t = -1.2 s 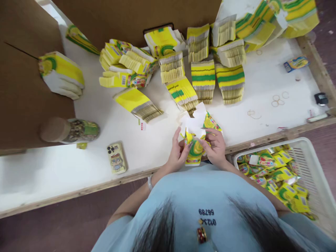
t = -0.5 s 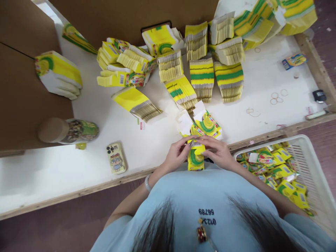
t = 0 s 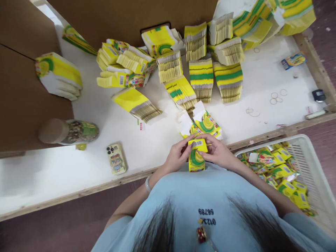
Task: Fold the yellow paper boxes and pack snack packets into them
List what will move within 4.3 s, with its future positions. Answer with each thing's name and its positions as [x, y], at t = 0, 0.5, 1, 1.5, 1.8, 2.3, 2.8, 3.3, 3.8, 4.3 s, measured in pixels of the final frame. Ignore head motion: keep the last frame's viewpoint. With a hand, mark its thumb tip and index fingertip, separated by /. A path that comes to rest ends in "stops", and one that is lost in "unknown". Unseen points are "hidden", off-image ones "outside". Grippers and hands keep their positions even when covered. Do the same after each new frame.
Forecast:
yellow paper box with green swirl: [197, 155] [197, 155] [264, 164] hidden hidden hidden hidden hidden hidden hidden
yellow paper box with green swirl: hidden [194, 133] [194, 133] [194, 127] [197, 127] [199, 127] [193, 138] [198, 153] stops
left hand: [193, 146]/[196, 138] [192, 147]/[198, 136] [185, 115]/[180, 109] [177, 105]/[176, 109] [180, 117]/[182, 105] [200, 136]/[201, 118] [188, 139]/[181, 121] [191, 144]/[191, 130] [193, 145]/[197, 136] [192, 145]/[197, 135]
right hand: [198, 154]/[195, 141] [202, 153]/[192, 144] [260, 148]/[263, 146] [188, 124]/[192, 110] [197, 121]/[195, 113] [206, 120]/[201, 117] [199, 134]/[204, 123] [203, 140]/[200, 134] [198, 153]/[195, 142] [198, 152]/[194, 139]

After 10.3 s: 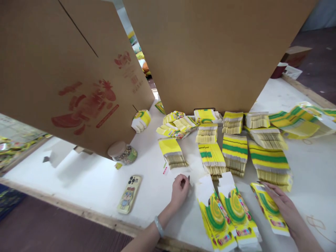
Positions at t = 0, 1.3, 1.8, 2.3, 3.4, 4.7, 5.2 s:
yellow paper box with green swirl: [216, 213] [216, 213] [216, 213] [214, 207] outside outside outside
left hand: [187, 179]/[187, 184] [187, 179]/[187, 184] [191, 173]/[192, 173] [205, 178]/[205, 167] [219, 251]/[222, 222] outside outside/[223, 248]

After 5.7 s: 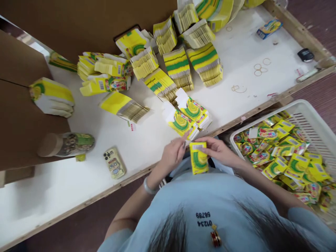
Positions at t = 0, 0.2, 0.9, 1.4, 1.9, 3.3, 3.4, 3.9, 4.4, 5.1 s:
yellow paper box with green swirl: [199, 157] [262, 146] hidden hidden hidden hidden hidden hidden hidden hidden
yellow paper box with green swirl: [181, 122] [181, 122] [181, 122] [184, 127] [188, 147] [195, 160] [199, 157] hidden hidden hidden
yellow paper box with green swirl: hidden hidden hidden hidden hidden [181, 122] [181, 122] [177, 113] [181, 125] [184, 148]
left hand: [184, 144]/[190, 135] [171, 108]/[158, 97] [155, 132]/[138, 102] [187, 144]/[186, 125] [183, 145]/[178, 131] [186, 153]/[192, 140] [184, 142]/[188, 131] [159, 99]/[161, 104] [184, 153]/[169, 117] [175, 149]/[168, 132]
right hand: [204, 146]/[197, 141] [254, 137]/[253, 132] [177, 124]/[174, 115] [187, 128]/[184, 126] [188, 138]/[192, 129] [194, 153]/[188, 149] [206, 143]/[199, 142] [233, 119]/[240, 102] [183, 128]/[175, 118] [188, 141]/[190, 130]

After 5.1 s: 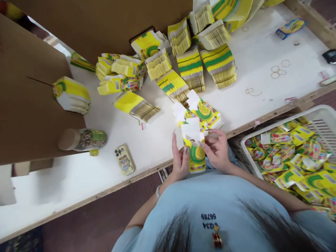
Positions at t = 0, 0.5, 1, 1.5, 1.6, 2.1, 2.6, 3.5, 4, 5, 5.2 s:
yellow paper box with green swirl: [195, 150] [202, 161] [203, 159] [214, 157] [252, 150] hidden hidden hidden hidden hidden hidden
yellow paper box with green swirl: hidden [192, 122] [192, 122] [192, 122] [192, 122] [187, 117] [210, 128] [201, 153] [204, 160] hidden hidden
left hand: [186, 151]/[178, 133] [191, 153]/[189, 137] [196, 153]/[199, 143] [191, 135]/[196, 126] [186, 114]/[177, 105] [168, 99]/[172, 99] [207, 153]/[201, 124] [195, 154]/[189, 136] [194, 153]/[200, 141] [178, 103]/[173, 105] [169, 98]/[172, 99]
right hand: [200, 143]/[202, 132] [204, 151]/[199, 147] [202, 161]/[196, 146] [221, 147]/[214, 141] [246, 140]/[238, 136] [214, 123]/[218, 104] [209, 129]/[200, 122] [203, 147]/[201, 141] [205, 163]/[199, 152] [287, 137]/[299, 122] [242, 123]/[254, 102]

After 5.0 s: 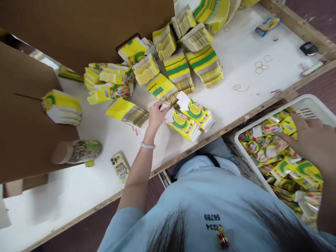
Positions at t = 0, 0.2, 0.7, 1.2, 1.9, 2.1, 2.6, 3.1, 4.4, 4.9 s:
yellow paper box with green swirl: [182, 123] [177, 116] [191, 127] [186, 134] [193, 161] [194, 159] [194, 159] hidden hidden hidden
yellow paper box with green swirl: hidden hidden hidden hidden [183, 123] [183, 123] [183, 123] [183, 123] [186, 138] [194, 161]
left hand: [170, 106]/[166, 108] [159, 102]/[163, 103] [192, 155]/[175, 119] [184, 141]/[183, 128] [183, 152]/[191, 143] [187, 152]/[189, 141] [186, 151]/[189, 139] [172, 106]/[164, 101] [184, 142]/[183, 130] [185, 153]/[186, 141]
right hand: [277, 129]/[286, 114] [231, 120]/[240, 98] [191, 131]/[181, 122] [191, 129]/[193, 127] [196, 163]/[189, 152] [194, 160]/[189, 147] [197, 158]/[188, 148] unknown

